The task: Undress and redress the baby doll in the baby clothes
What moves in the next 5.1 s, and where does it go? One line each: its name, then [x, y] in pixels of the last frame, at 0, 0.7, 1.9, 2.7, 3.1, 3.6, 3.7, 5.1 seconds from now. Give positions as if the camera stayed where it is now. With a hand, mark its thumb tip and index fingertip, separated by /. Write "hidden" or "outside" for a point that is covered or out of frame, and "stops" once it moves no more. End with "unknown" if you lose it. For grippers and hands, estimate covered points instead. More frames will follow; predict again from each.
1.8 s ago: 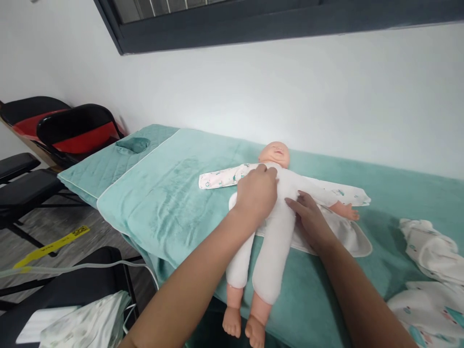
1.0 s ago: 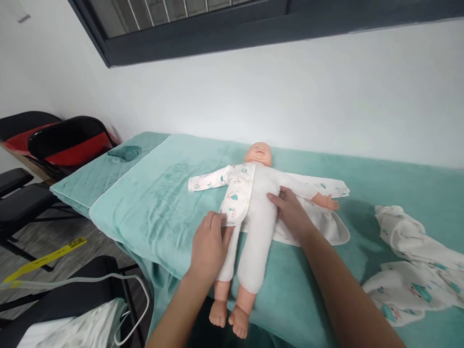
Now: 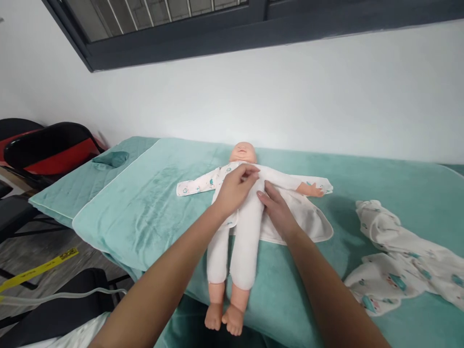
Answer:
baby doll: [239, 218] [232, 212] [236, 216] stops
white printed baby shirt: [245, 193] [263, 196] [254, 191] [192, 223] stops
white printed baby pants: [406, 261] [406, 261] [406, 261] [406, 261] [373, 257] [226, 238] [223, 235] [188, 193]
left hand: [258, 177]/[262, 174] [264, 171]/[274, 171] [249, 164]/[253, 166] [226, 208]/[230, 193] [207, 223]/[211, 211] [183, 220]/[196, 207] [174, 221]/[185, 208] [66, 183]/[93, 183]
right hand: [259, 193]/[259, 180] [291, 193]/[296, 196] [267, 222]/[252, 193] [333, 234]/[333, 221] [364, 250]/[377, 258] [192, 232]/[182, 211] [197, 246]/[178, 220] [95, 216]/[120, 185]

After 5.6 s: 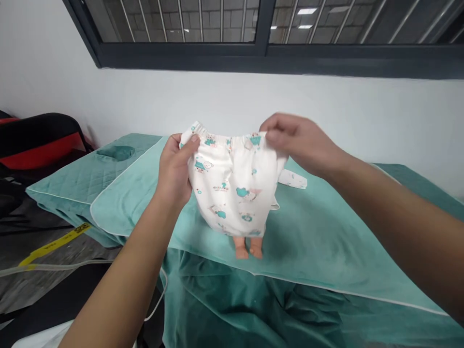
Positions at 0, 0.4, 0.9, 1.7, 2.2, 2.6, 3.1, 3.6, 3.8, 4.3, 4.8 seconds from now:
white printed baby pants: [233, 184] [237, 188] [225, 201] [235, 214] [241, 219] [237, 220] [250, 259] [248, 259] [252, 258] [247, 233] [247, 232]
left hand: [199, 136]/[193, 139] [244, 168]/[235, 145] [218, 153]/[208, 162] [232, 180]/[228, 173] [238, 192]/[236, 186] [237, 190]/[238, 184] [253, 231]/[256, 227] [249, 233]/[251, 234] [259, 238]/[261, 230] [249, 209]/[258, 204] [253, 212]/[252, 212]
right hand: [260, 141]/[265, 145] [248, 132]/[250, 149] [243, 219]/[239, 213] [238, 208]/[233, 207] [247, 178]/[238, 179] [243, 187]/[235, 187] [258, 246]/[246, 239] [264, 242]/[257, 238] [269, 239]/[266, 236] [272, 219]/[272, 219] [277, 218]/[271, 209]

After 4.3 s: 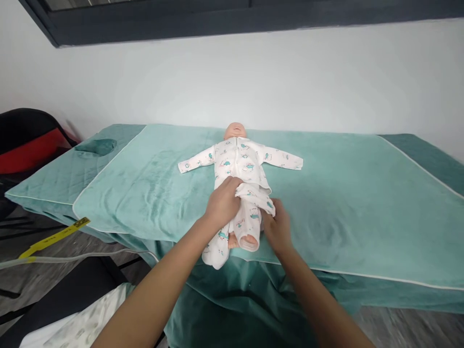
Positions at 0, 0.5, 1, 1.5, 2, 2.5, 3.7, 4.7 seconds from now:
white printed baby pants: [239, 220] [238, 220] [234, 220] [232, 227] [230, 233] [241, 232] [236, 240] [231, 239]
left hand: [235, 198]/[245, 191] [235, 202]/[236, 202] [240, 193]/[231, 193] [231, 197]/[233, 195] [226, 202]/[229, 195] [236, 225]/[237, 217] [219, 223]/[223, 221] [214, 206]/[210, 217]
right hand: [262, 207]/[262, 206] [267, 205]/[261, 195] [244, 207]/[243, 205] [233, 221]/[229, 212] [228, 223]/[224, 215] [233, 209]/[234, 208] [236, 216]/[237, 219] [229, 225]/[237, 222]

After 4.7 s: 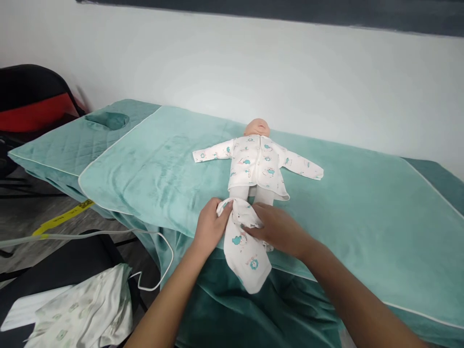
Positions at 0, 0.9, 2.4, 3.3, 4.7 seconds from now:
baby doll: [254, 184] [254, 184] [251, 179] [252, 179] [253, 172]
white printed baby pants: [245, 242] [241, 238] [237, 213] stops
left hand: [230, 204]/[224, 214] [224, 208]/[222, 204] [226, 202]/[227, 189] [221, 200]/[219, 185] [224, 189]/[227, 188]
right hand: [244, 226]/[252, 224] [247, 229]/[243, 219] [252, 190]/[251, 187] [260, 198]/[258, 195] [258, 211]/[256, 212]

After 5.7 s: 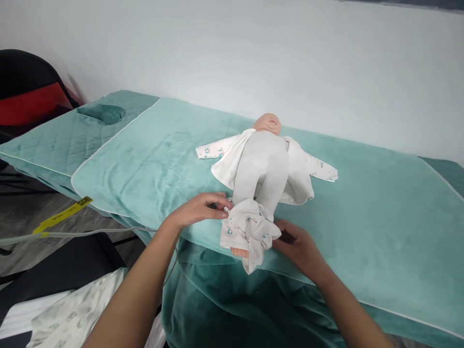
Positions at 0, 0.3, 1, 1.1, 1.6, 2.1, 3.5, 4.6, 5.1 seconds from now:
white printed baby pants: [250, 232] [251, 232] [259, 230] [267, 230] [274, 233] [263, 221] [263, 218] [267, 200] [267, 202]
left hand: [230, 217]/[232, 215] [233, 213]/[229, 214] [251, 209]/[254, 205] [263, 213]/[265, 209] [287, 210]/[275, 212] [248, 182]/[249, 179] [251, 167]/[250, 170] [251, 144]/[247, 147] [245, 158]/[245, 158]
right hand: [269, 240]/[272, 241] [278, 228]/[283, 232] [293, 209]/[295, 211] [299, 204]/[300, 205] [297, 204]/[289, 189] [285, 198]/[283, 175] [288, 196]/[287, 174] [284, 145]/[285, 153] [291, 161]/[291, 163]

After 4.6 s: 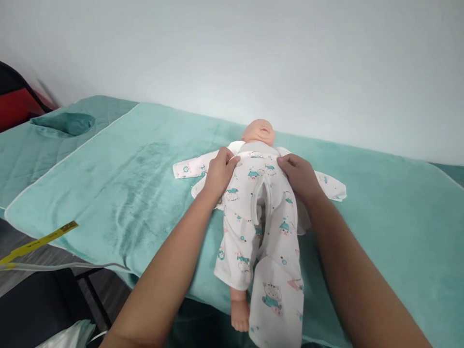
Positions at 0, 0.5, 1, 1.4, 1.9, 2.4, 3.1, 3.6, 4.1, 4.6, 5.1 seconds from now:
white printed baby pants: [260, 232] [259, 235] [264, 243] [258, 242] [264, 246] [253, 244] [254, 230] [253, 226] stops
left hand: [238, 159]/[233, 163] [230, 179]/[230, 178] [231, 196]/[231, 190] [231, 188]/[225, 188] [235, 178]/[230, 177] [230, 170]/[231, 171] [237, 157]/[235, 160] [231, 153]/[230, 151] [233, 160]/[241, 149] [227, 159]/[236, 150] [227, 181]/[232, 174]
right hand: [278, 160]/[280, 169] [287, 180]/[288, 182] [289, 199]/[283, 193] [285, 200]/[284, 193] [284, 189]/[291, 186] [286, 184]/[287, 187] [279, 161]/[280, 164] [277, 155]/[280, 160] [290, 173]/[282, 164] [287, 173]/[280, 165] [282, 186]/[279, 181]

